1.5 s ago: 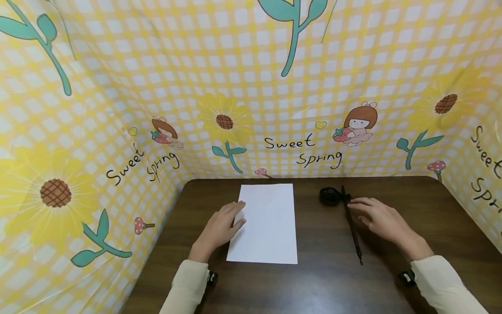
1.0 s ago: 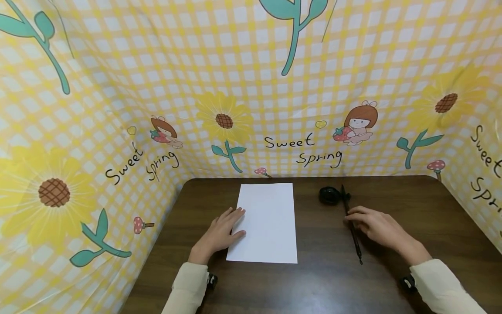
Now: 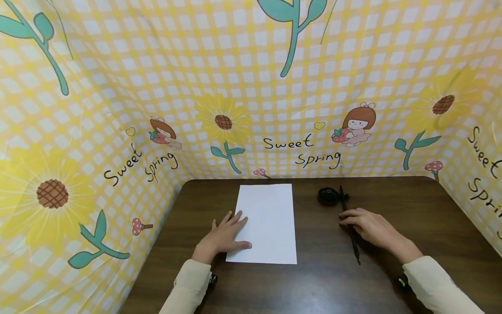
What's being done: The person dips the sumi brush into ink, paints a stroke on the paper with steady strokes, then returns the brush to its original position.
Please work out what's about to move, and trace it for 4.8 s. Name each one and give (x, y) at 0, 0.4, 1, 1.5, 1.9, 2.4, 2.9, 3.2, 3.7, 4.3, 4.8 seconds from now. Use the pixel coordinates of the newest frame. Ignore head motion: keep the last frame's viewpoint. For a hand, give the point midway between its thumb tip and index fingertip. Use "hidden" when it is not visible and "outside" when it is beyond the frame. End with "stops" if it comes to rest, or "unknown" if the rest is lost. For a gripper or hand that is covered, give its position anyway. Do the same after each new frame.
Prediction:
dark sumi ink brush: (349, 225) (348, 225) (348, 224) (349, 214) (350, 210) (352, 202) (353, 196) (354, 191) stops
right hand: (337, 224) (337, 225) (337, 226) (338, 215) (339, 209) (332, 201) (332, 194) (335, 191) (339, 190) stops

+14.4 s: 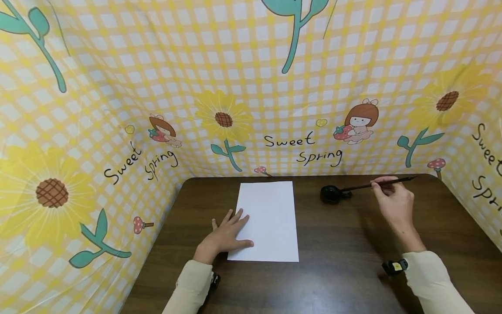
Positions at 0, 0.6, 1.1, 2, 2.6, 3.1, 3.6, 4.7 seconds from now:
dark sumi ink brush: (376, 184) (378, 187) (379, 187) (381, 187) (383, 187) (385, 186) (381, 183) (368, 177)
right hand: (364, 181) (365, 184) (366, 183) (368, 183) (370, 184) (371, 183) (366, 180) (352, 174)

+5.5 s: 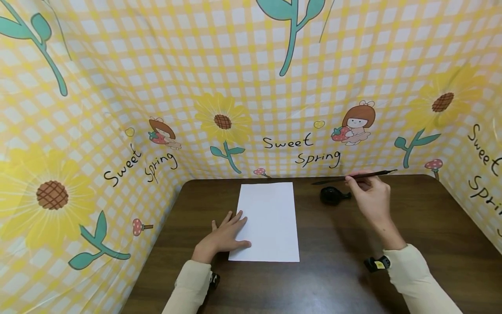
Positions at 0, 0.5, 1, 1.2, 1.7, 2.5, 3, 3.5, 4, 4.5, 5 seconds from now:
dark sumi ink brush: (353, 177) (343, 176) (333, 179) (330, 180) (319, 181) (302, 189) (296, 193) (290, 197) (284, 199) (279, 203) (277, 206)
right hand: (338, 175) (328, 174) (319, 176) (316, 177) (306, 179) (289, 188) (282, 192) (276, 195) (271, 198) (265, 202) (264, 205)

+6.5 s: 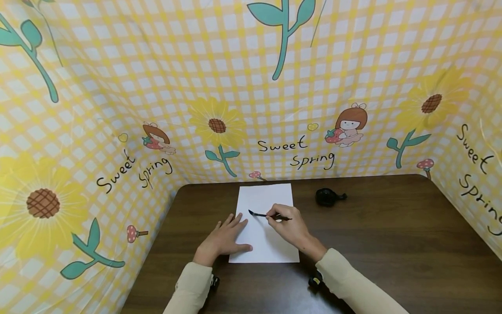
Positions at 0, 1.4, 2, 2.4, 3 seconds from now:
dark sumi ink brush: (271, 216) (274, 217) (277, 217) (281, 217) (283, 217)
right hand: (258, 217) (260, 218) (264, 217) (267, 217) (270, 217)

